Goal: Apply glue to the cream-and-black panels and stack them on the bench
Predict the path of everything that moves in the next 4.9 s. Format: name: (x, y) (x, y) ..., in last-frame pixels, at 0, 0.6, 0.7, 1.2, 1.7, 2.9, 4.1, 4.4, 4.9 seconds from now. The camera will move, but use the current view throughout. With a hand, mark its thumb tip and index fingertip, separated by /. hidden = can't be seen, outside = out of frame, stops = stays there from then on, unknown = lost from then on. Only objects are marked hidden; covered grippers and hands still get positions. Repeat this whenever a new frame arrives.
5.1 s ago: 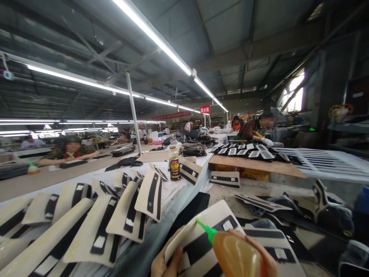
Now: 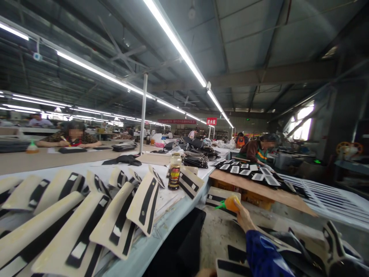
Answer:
amber glue bottle with green nozzle: hidden (247, 197) (253, 196) outside outside (262, 270) (260, 271) (261, 273) outside
cream panel with black stripes: hidden hidden hidden outside (241, 263) outside outside outside outside

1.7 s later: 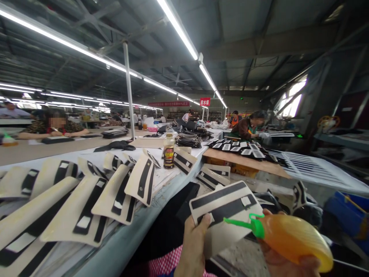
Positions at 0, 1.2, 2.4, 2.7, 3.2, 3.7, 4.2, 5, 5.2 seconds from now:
amber glue bottle with green nozzle: (291, 239) (243, 219) (241, 220) (242, 221) (252, 227) (254, 234) stops
cream panel with black stripes: (226, 215) (222, 233) (224, 246) (225, 246) (227, 245) (227, 242) (226, 239) (230, 240) (231, 243)
left hand: (210, 211)/(205, 207) (201, 230)/(191, 216) (224, 205)/(216, 195) (224, 206)/(225, 208) (219, 203)/(217, 199) (223, 216)/(222, 202) (242, 233)/(232, 211) outside/(232, 218) (208, 235)/(222, 202)
right hand: (306, 246)/(281, 218) (250, 216)/(234, 211) (251, 217)/(233, 213) (252, 218)/(233, 213) (262, 225)/(242, 217) (267, 234)/(243, 222) stops

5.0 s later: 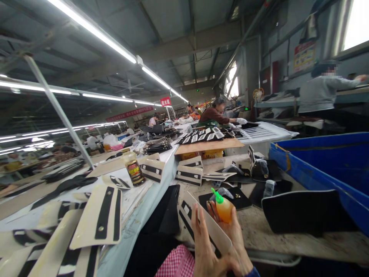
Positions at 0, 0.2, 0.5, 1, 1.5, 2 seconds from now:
amber glue bottle with green nozzle: (224, 209) (225, 210) (227, 210) (235, 208) (251, 209) (257, 207)
cream panel with black stripes: (204, 228) (205, 231) (201, 230) (204, 226) (211, 243) (210, 239)
left hand: (238, 270)/(198, 208) (172, 242)/(189, 197) (142, 224)/(175, 196) (183, 193)/(182, 189) (188, 219)/(189, 218) (193, 228)/(192, 229)
right hand: (232, 204)/(216, 203) (233, 204)/(216, 203) (234, 204)/(216, 203) (243, 204)/(229, 200) (259, 205)/(242, 197) (266, 203)/(248, 196)

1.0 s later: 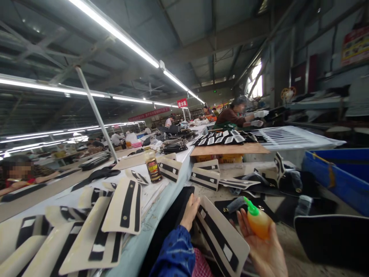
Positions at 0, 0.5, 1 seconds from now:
amber glue bottle with green nozzle: (259, 222) (280, 226) (288, 225)
cream panel with black stripes: (220, 235) (229, 255) (228, 250)
left hand: (199, 196)/(197, 192) (204, 224)/(204, 222) (209, 234)/(208, 235)
right hand: (270, 218)/(251, 210) (292, 223)/(268, 210) (302, 222)/(276, 210)

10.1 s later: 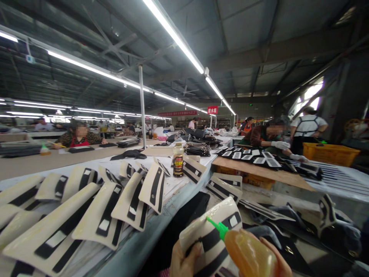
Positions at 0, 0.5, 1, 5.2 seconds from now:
amber glue bottle with green nozzle: hidden (272, 246) (269, 240) (302, 244)
cream panel with black stripes: (210, 237) (209, 236) (223, 228) (227, 238)
left hand: (195, 245)/(189, 235) (195, 238)/(192, 231) (213, 221)/(214, 215) (214, 227)/(216, 219)

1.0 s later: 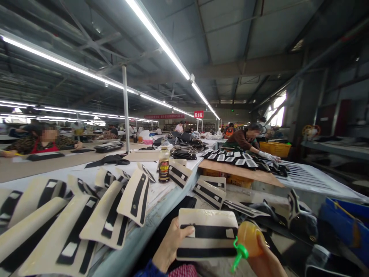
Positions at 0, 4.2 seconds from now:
amber glue bottle with green nozzle: (249, 239) (275, 238)
cream panel with black stripes: (208, 233) (211, 243)
right hand: (257, 232)/(245, 227) (290, 243)/(265, 224)

